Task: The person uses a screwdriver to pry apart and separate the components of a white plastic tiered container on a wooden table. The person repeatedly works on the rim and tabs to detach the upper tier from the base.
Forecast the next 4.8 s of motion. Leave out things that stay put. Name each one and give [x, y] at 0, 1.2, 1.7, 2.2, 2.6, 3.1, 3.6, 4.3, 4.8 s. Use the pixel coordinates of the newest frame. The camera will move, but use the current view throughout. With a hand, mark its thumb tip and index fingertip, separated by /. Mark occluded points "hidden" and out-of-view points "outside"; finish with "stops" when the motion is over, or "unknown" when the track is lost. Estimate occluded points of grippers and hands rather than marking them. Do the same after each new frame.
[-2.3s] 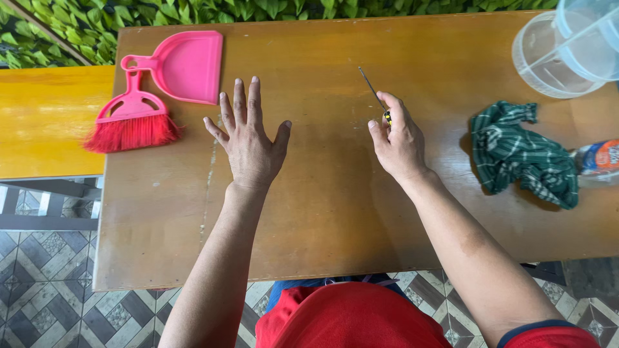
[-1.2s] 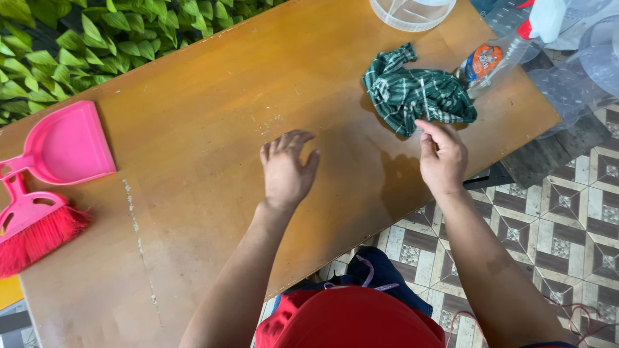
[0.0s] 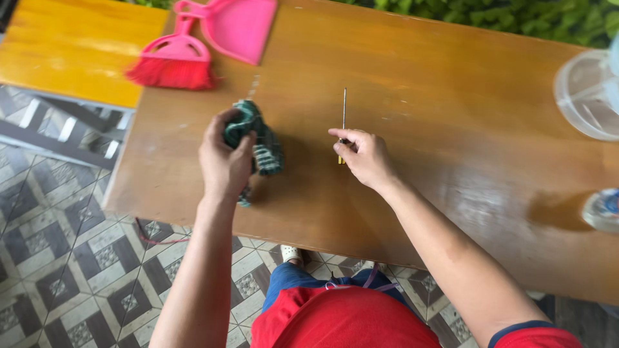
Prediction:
yellow and black screwdriver: [343, 130] [220, 125] [220, 125] [220, 125] [220, 125] [220, 125] [220, 125] [220, 125] [235, 111]
green plaid cloth: [253, 140] [157, 158] stops
translucent white tiered container: [592, 89] [592, 89] [592, 89] [591, 94] [590, 99] [530, 130] [497, 142] stops
left hand: [249, 134]/[235, 112] [479, 133]/[484, 98] outside unknown
right hand: [335, 146]/[330, 131] outside outside outside outside [499, 205]/[515, 202] [397, 203]/[398, 203] [261, 166]/[255, 148] [232, 140]/[229, 136]

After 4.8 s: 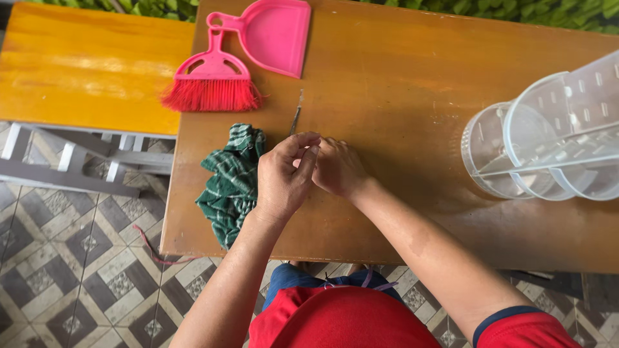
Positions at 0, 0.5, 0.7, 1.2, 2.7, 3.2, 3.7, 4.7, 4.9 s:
yellow and black screwdriver: [294, 124] [321, 145] [331, 153] [535, 225] outside outside outside outside outside
translucent white tiered container: [553, 133] [553, 133] [553, 133] [553, 133] [558, 95] [618, 122] [573, 145] [581, 145] [583, 146]
left hand: [314, 148]/[316, 135] [328, 131]/[330, 116] [333, 129]/[334, 116] [531, 178]/[536, 142] outside outside [607, 113]/outside outside outside
right hand: [308, 157]/[303, 152] [308, 158]/[311, 145] [338, 159]/[334, 137] [553, 238]/[546, 217] outside outside outside outside outside

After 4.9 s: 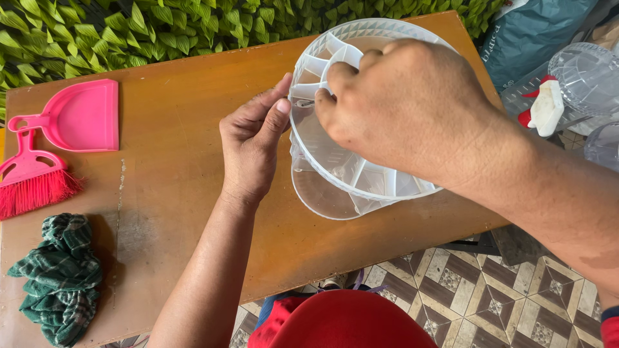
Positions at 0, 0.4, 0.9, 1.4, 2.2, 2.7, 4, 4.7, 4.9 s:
yellow and black screwdriver: [311, 102] [309, 103] [321, 95] [333, 87] [304, 114] [312, 123] [160, 168] [160, 160] [163, 159]
translucent white tiered container: [368, 128] [363, 129] [356, 129] [354, 131] [364, 140] [362, 144] [445, 141] stops
small clear retaining ring: [303, 103] [303, 103] hidden hidden hidden hidden [126, 185] [112, 174] hidden
left hand: [285, 104]/[288, 81] [289, 107]/[290, 83] [285, 102]/[287, 78] [282, 103]/[285, 80] [285, 103]/[283, 79] [278, 105]/[278, 83] [141, 183]/[144, 180] [124, 174]/[126, 168] [96, 149]/[97, 144]
right hand: [361, 88]/[361, 89] [354, 93]/[333, 92] [356, 80]/[306, 88] [357, 85]/[309, 90] [349, 92]/[336, 94] [331, 102]/[329, 100] [143, 184]/[150, 183] [137, 174]/[140, 172] [148, 171]/[150, 162]

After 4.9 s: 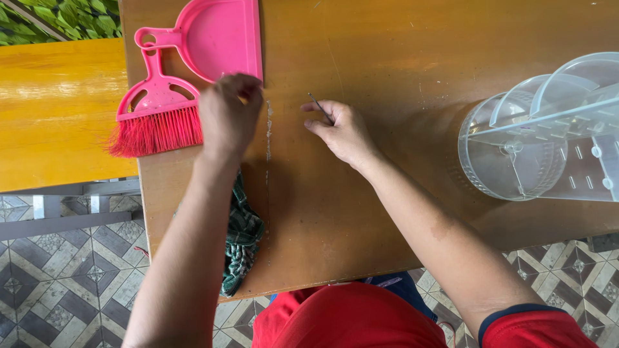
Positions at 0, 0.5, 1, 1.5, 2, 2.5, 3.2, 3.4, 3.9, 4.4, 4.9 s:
yellow and black screwdriver: [324, 112] [334, 113] [416, 116] [595, 149] outside outside outside outside outside outside [603, 216]
translucent white tiered container: [553, 130] [553, 130] [553, 130] [553, 130] [509, 94] [515, 85] [526, 92] [532, 90] [557, 96] [563, 105] [581, 101]
left hand: [256, 89]/[258, 83] [224, 65]/[230, 62] [285, 48]/[284, 37] [554, 155]/[556, 132] outside outside [567, 138]/[601, 126] [591, 132]/[605, 108] [569, 143]/[570, 127] [554, 147]/[537, 150] [565, 158]/[543, 159]
right hand: [307, 124]/[304, 112] [317, 123]/[314, 114] [412, 124]/[401, 121] [618, 225]/[599, 217] outside outside outside outside outside outside [600, 196]/[599, 196]

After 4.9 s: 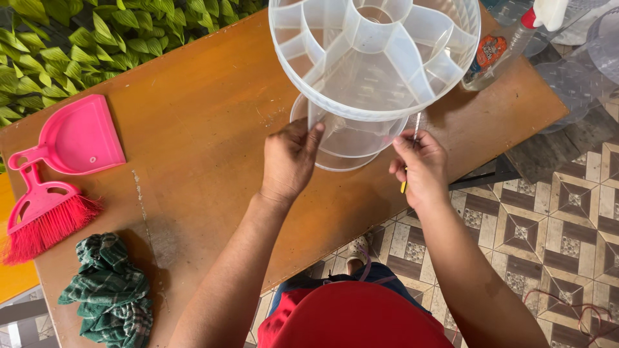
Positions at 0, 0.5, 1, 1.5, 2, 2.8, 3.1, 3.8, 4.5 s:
yellow and black screwdriver: [411, 153] [418, 129] [417, 127] [427, 141] [420, 132] [373, 166] [374, 162] [375, 156] [371, 155]
translucent white tiered container: [366, 66] [371, 62] [369, 60] [369, 54] [367, 65] [360, 70] [353, 60] [371, 58] [367, 58]
left hand: [322, 126]/[319, 132] [368, 155]/[358, 128] [369, 144]/[368, 132] [296, 106]/[278, 90] [303, 128]/[301, 123] [312, 143]/[295, 135] [303, 124]/[249, 88] [361, 61]/[370, 10] [359, 29]/outside
right hand: [398, 138]/[401, 137] [417, 84]/[417, 85] [419, 84]/[414, 79] [428, 122]/[424, 114] [402, 118]/[404, 119] [362, 140]/[357, 132] [363, 132]/[358, 127] [361, 121]/[361, 123] [358, 132]/[357, 130]

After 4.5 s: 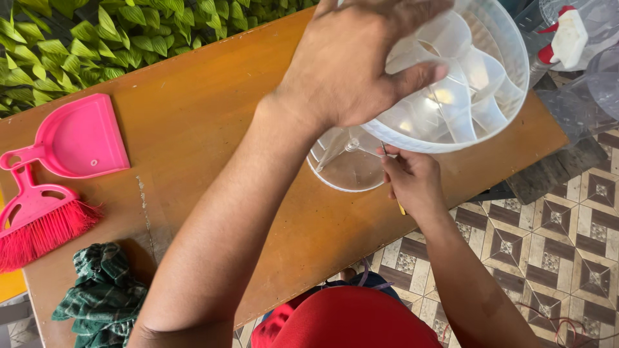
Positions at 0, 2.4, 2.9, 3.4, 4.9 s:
yellow and black screwdriver: [393, 179] hidden [381, 166] [284, 187] [243, 181]
translucent white tiered container: [416, 92] [390, 99] [395, 93] stops
left hand: [418, 66]/[421, 11] [447, 25]/[431, 11] [360, 21]/outside [266, 186]/[267, 180] [107, 157]/[97, 163]
right hand: [381, 155]/[379, 153] [395, 153]/[391, 132] [382, 166]/[379, 156] [292, 194]/[278, 180] [247, 188]/[238, 175]

